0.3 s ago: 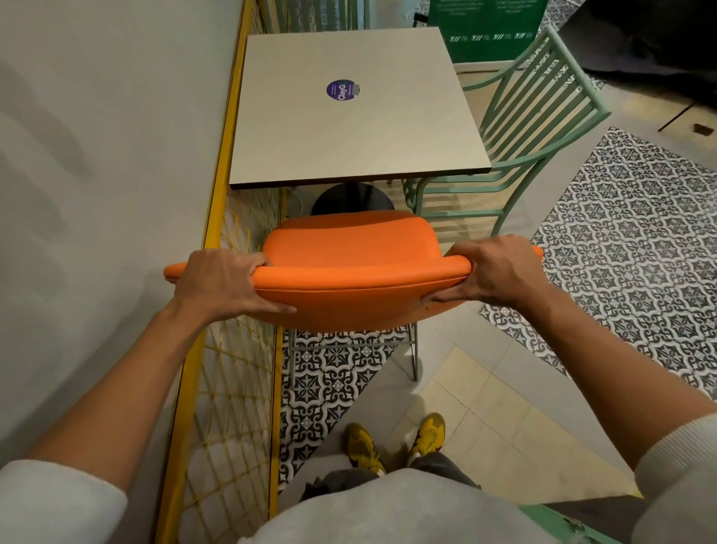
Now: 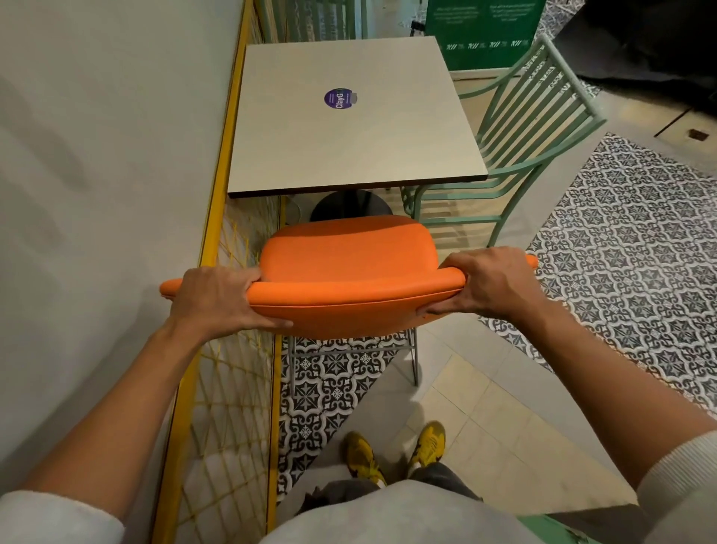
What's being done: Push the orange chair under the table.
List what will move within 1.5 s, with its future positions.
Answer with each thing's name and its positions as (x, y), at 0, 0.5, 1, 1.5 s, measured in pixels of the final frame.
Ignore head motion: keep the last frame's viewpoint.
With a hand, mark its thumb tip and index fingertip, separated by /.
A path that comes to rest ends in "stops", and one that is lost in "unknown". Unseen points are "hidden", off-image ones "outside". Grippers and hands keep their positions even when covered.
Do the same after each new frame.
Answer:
left hand: (293, 323)/(259, 290) (297, 317)/(260, 289) (304, 324)/(285, 287) (505, 301)/(487, 261)
right hand: (423, 306)/(446, 272) (424, 300)/(450, 272) (425, 308)/(445, 272) (492, 296)/(502, 260)

